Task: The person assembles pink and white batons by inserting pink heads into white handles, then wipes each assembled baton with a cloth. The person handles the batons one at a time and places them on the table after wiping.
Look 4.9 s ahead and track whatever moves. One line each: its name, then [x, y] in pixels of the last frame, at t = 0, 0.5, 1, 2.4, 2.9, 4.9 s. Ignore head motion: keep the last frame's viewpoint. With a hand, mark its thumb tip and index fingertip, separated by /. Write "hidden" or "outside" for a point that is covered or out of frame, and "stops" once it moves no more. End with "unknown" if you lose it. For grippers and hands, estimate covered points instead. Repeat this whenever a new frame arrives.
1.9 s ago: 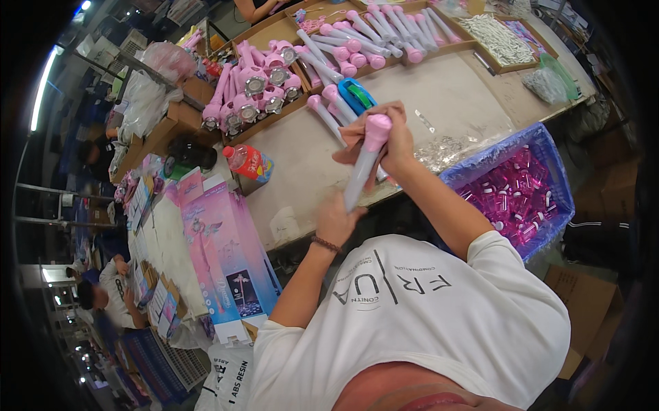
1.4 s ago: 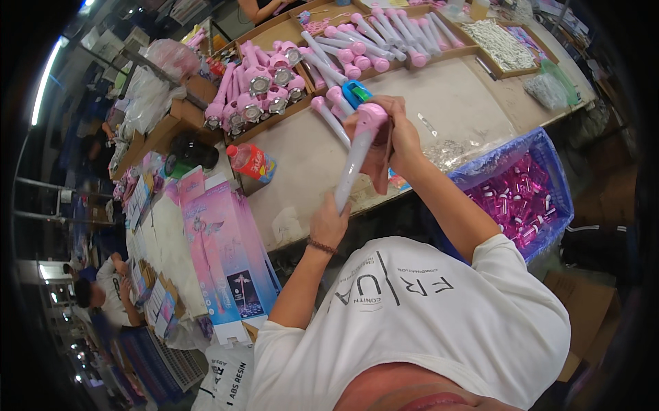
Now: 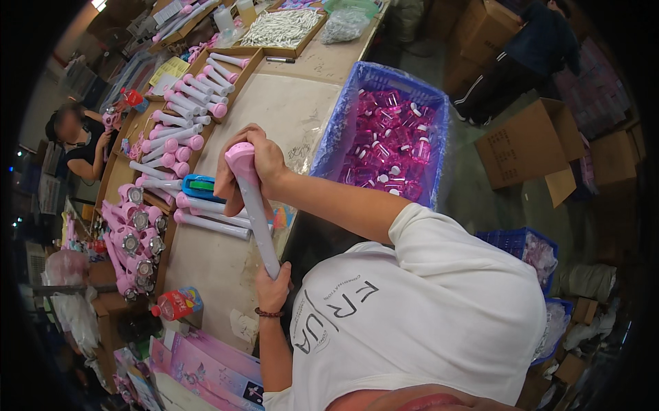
pink and white baton: [255, 210] [251, 210] [268, 229] [223, 204] [220, 247] [198, 234]
salmon wiping cloth: [230, 183] [235, 159] [283, 186] [214, 226] [200, 261] [217, 268]
left hand: [287, 264]/[283, 268] [273, 261]/[261, 261] [258, 288]/[248, 284] [267, 255]/[250, 253] [269, 309]/[275, 292] [263, 277]/[253, 272]
right hand: [248, 134]/[233, 145] [244, 137]/[230, 145] [255, 179]/[269, 193] [206, 199]/[192, 194] [201, 183]/[183, 226] [209, 266]/[189, 253]

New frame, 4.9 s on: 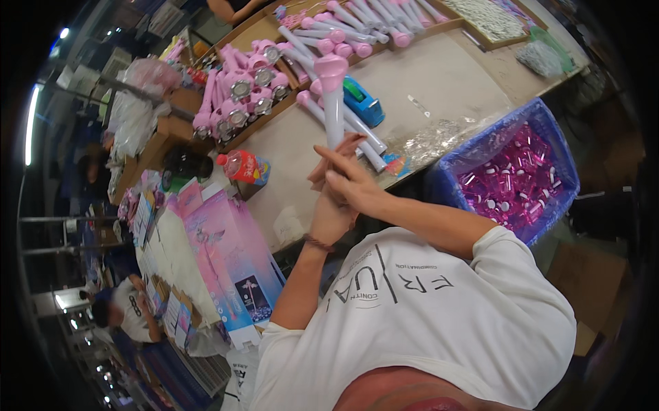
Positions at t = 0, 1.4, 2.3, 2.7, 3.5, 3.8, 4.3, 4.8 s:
pink and white baton: [335, 123] [320, 173] [308, 154] [361, 155] [324, 134] [322, 55] [303, 40] [303, 40]
pink and white baton: [320, 117] [320, 117] [320, 117] [320, 117] [320, 117] [320, 117] [328, 123] [321, 150]
salmon wiping cloth: [335, 164] [373, 219] [385, 185] [376, 221] [366, 200] [365, 106] [400, 79] [369, 86]
left hand: [358, 202]/[351, 192] [274, 166]/[326, 108] [264, 161]/[270, 130] [345, 187]/[336, 164] [323, 140]/[314, 133] [342, 148]/[337, 148] [337, 130]/[334, 138] [327, 178]/[329, 175]
right hand: [330, 157]/[317, 133] [376, 181]/[371, 204] [380, 147]/[371, 160] [350, 177]/[350, 189] [359, 182]/[359, 169] [352, 82]/[349, 76] [405, 73]/[392, 54] [379, 100]/[375, 77]

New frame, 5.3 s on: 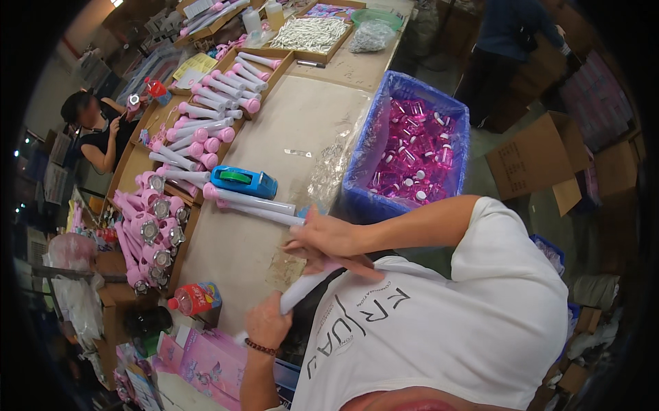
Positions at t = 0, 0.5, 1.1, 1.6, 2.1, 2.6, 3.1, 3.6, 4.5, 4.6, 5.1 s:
pink and white baton: [293, 295] [326, 226] [324, 194] [321, 166] [323, 156] [304, 147] [291, 173] [264, 197] [227, 270] [230, 264] [222, 272]
salmon wiping cloth: [335, 259] [343, 194] [338, 167] [322, 131] [322, 125] [317, 196] [299, 223] [307, 236] [333, 267] [335, 266] [323, 264]
left hand: [291, 307]/[285, 303] [331, 264]/[322, 257] [330, 236]/[322, 237] [329, 232]/[319, 231] [335, 229]/[323, 230] [339, 230]/[323, 215] [337, 244]/[337, 236] [227, 242]/[254, 203] [228, 280]/[227, 222] [234, 275]/[232, 226] [239, 258]/[235, 239]
right hand: [293, 242]/[310, 260] [310, 145]/[304, 184] [340, 103]/[311, 120] [351, 76]/[304, 103] [356, 74]/[318, 82] [286, 182]/[286, 184] [286, 207]/[291, 216] [282, 197]/[281, 231] [299, 229]/[308, 263] [298, 225]/[308, 262] [287, 229]/[295, 255]

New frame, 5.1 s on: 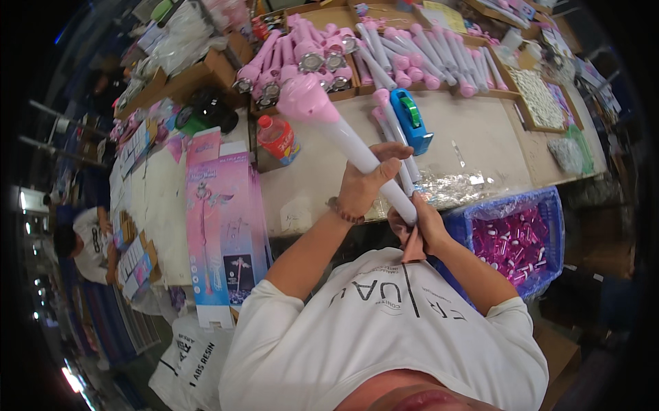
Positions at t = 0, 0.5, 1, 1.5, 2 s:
pink and white baton: [356, 152] [326, 138] [343, 136] [443, 61] [431, 47]
salmon wiping cloth: [410, 236] [400, 217] [403, 212] [458, 118] [468, 129]
left hand: [395, 163]/[402, 148] [347, 131]/[349, 125] [357, 128]/[366, 125] [393, 147]/[384, 147] [395, 153]/[387, 158]
right hand: [420, 187]/[402, 207] [404, 195]/[403, 192] [398, 206]/[399, 190] [456, 94]/[453, 102] [480, 116]/[474, 108]

